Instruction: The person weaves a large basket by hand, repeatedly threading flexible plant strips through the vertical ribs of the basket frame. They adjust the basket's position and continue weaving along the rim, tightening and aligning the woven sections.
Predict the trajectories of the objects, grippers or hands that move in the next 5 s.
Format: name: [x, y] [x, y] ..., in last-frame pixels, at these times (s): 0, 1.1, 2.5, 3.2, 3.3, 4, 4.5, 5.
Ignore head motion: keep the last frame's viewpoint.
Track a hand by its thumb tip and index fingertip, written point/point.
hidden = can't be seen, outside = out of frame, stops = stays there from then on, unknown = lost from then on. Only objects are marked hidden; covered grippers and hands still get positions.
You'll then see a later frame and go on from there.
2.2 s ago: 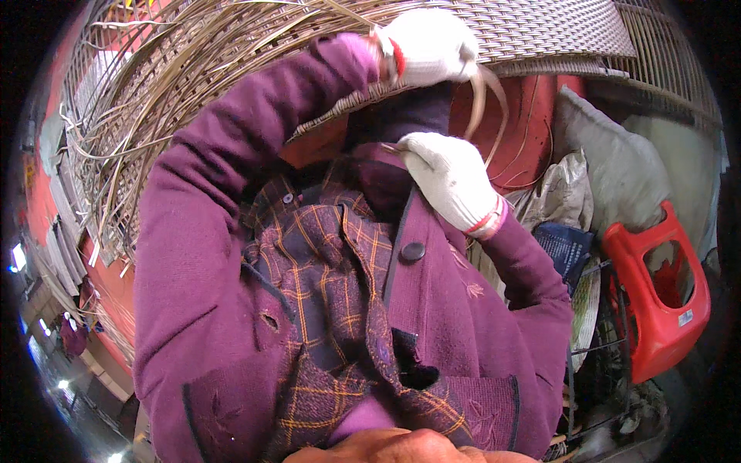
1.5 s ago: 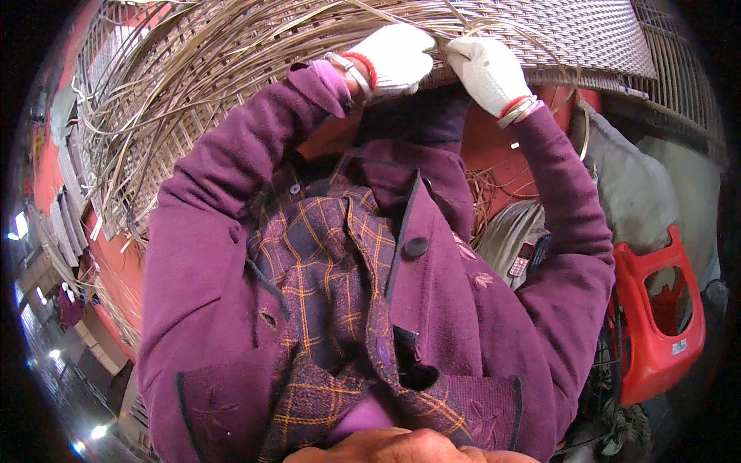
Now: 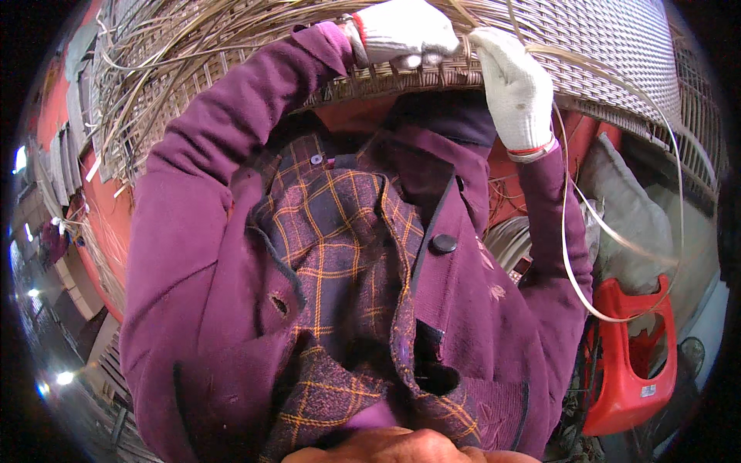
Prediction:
long tan weaving strip: [602, 315] [576, 190] [527, 148] [355, 75] [358, 77] [269, 85] [235, 82] [215, 90]
left hand: [464, 45]/[446, 61] [415, 50]/[409, 63] [334, 74]/[341, 71] [227, 72]/[255, 73] [231, 81]/[253, 81] [249, 89]/[260, 90] [230, 93]/[235, 105] [212, 105]/[229, 87]
right hand: [472, 53]/[469, 38] [434, 46]/[422, 30] [347, 55]/[340, 47] [276, 81]/[270, 75] [273, 83]/[267, 77] [275, 84]/[283, 82] [241, 83]/[231, 73] [225, 105]/[229, 100]

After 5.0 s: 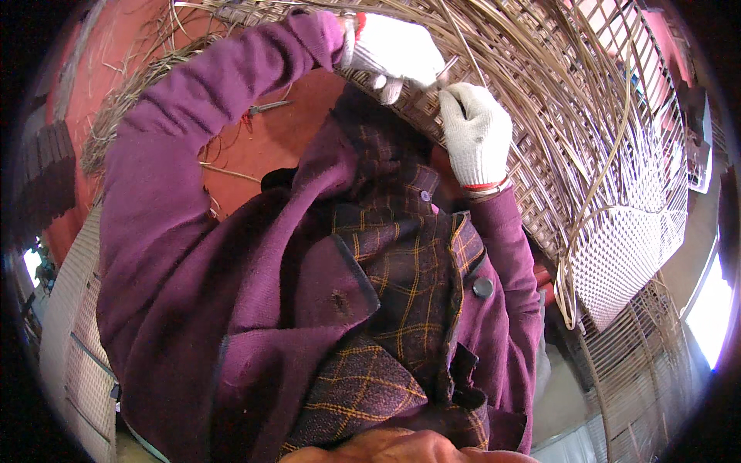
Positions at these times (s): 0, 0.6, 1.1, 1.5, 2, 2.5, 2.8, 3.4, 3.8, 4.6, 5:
long tan weaving strip: [446, 72] [409, 48] [385, 31] [363, 41] [330, 26] [324, 19] outside [273, 25] outside outside outside
left hand: [437, 81]/[442, 74] [397, 58]/[407, 48] [332, 10]/[363, 18] [346, 35]/[354, 34] [300, 28]/[319, 18] [314, 13]/outside [313, 7]/outside outside unknown
right hand: [445, 97]/[449, 96] [416, 80]/[418, 79] [383, 50]/[387, 49] [358, 47]/[366, 45] [333, 33]/[342, 40] [327, 30]/[332, 27] [323, 10]/[325, 2] [291, 37]/[291, 25] [302, 18]/[303, 12] outside/[299, 2] [293, 3]/[292, 4]

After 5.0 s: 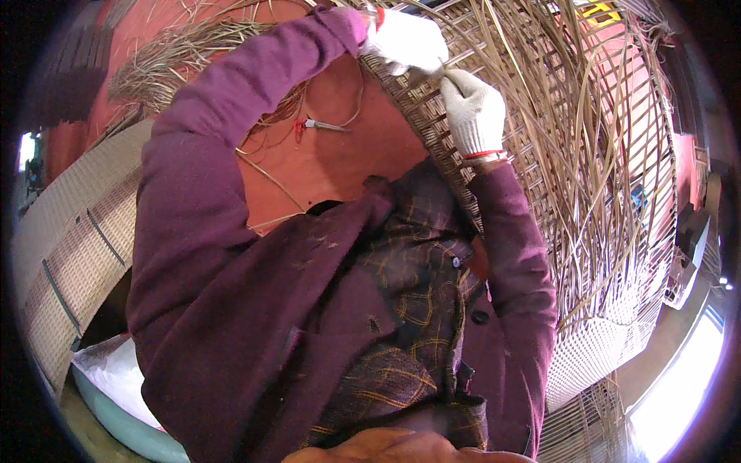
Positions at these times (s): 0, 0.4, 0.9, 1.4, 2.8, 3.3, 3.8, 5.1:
long tan weaving strip: [446, 69] [440, 36] [424, 44] outside [410, 66] [397, 62] hidden hidden
left hand: [436, 74]/[435, 71] [434, 8]/[437, 23] [426, 34]/[426, 37] outside [365, 4]/outside outside outside [525, 271]/[533, 269]
right hand: [444, 78]/[439, 75] [437, 47]/[438, 41] [422, 56]/[425, 51] [402, 14]/[398, 13] [410, 162]/[418, 116] [458, 199]/[464, 182] [534, 321]/[540, 318] [537, 327]/[544, 327]

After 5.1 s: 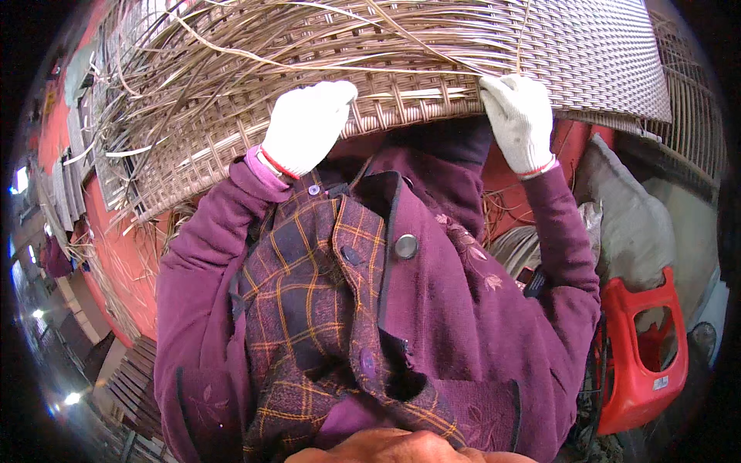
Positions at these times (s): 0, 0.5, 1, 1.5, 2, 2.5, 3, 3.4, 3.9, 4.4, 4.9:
left hand: [346, 107]/[351, 92] [349, 101]/[343, 95] [328, 97]/[331, 80] [321, 143]/[323, 131] [295, 137]/[298, 122] [291, 130]/[293, 111] [223, 157]/[219, 145] [224, 150]/[225, 131] [231, 150]/[235, 130] [305, 139]/[311, 117] [306, 165]/[296, 166]
right hand: [484, 95]/[484, 83] [453, 95]/[456, 92] [525, 94]/[524, 79] [489, 107]/[487, 95] [485, 90]/[482, 72] [322, 114]/[310, 106] [294, 117]/[287, 111] [275, 101]/[269, 94] [386, 100]/[379, 86] [420, 114]/[416, 105] [332, 112]/[320, 100]

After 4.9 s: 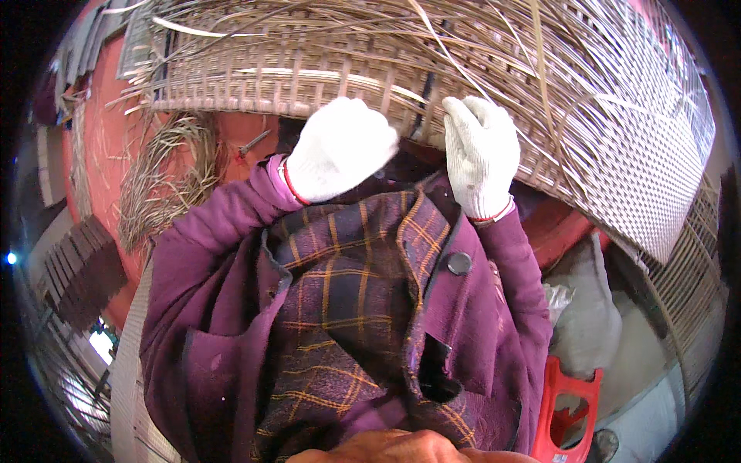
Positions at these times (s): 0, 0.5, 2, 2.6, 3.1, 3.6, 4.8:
long tan weaving strip: hidden hidden [570, 164] [502, 166] [587, 225] [595, 261] [582, 187]
left hand: [389, 148]/[382, 144] [321, 113]/[321, 102] [563, 176]/[576, 171] [398, 69]/[394, 62] [461, 133]/[457, 120] [504, 194]/[499, 184] [547, 173]/[536, 174]
right hand: [450, 120]/[450, 104] [417, 87]/[415, 83] [556, 170]/[563, 162] [544, 238]/[547, 233] [595, 244]/[597, 237] [540, 227]/[544, 215] [579, 193]/[578, 194]

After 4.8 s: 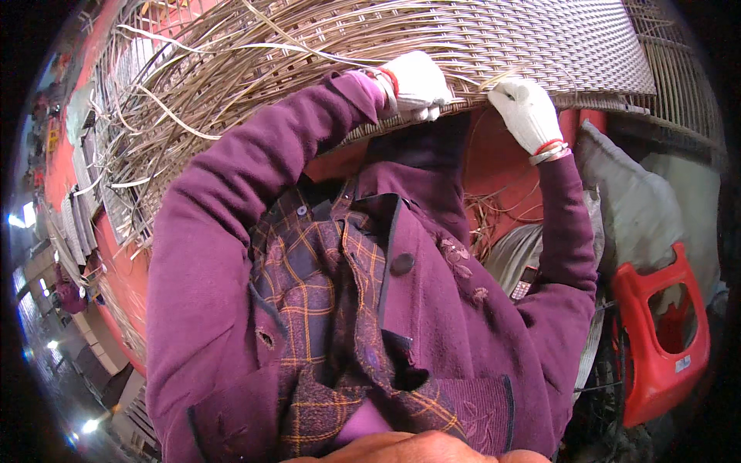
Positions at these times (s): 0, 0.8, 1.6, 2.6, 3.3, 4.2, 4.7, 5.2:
long tan weaving strip: [486, 86] [504, 262] [542, 205] [544, 227] [519, 192] [482, 175] [471, 169] [477, 172]
left hand: [441, 103]/[435, 113] [402, 109]/[408, 112] [360, 110]/[367, 119] [340, 121]/[343, 125] [307, 129]/[312, 136] [273, 147]/[276, 154] [251, 154]/[265, 137] [278, 143]/[275, 149]
right hand: [490, 94]/[493, 95] [457, 105]/[467, 108] [403, 105]/[407, 104] [365, 107]/[377, 106] [333, 111]/[343, 107] [280, 125]/[297, 122] [278, 122]/[283, 117] [276, 130]/[281, 125]

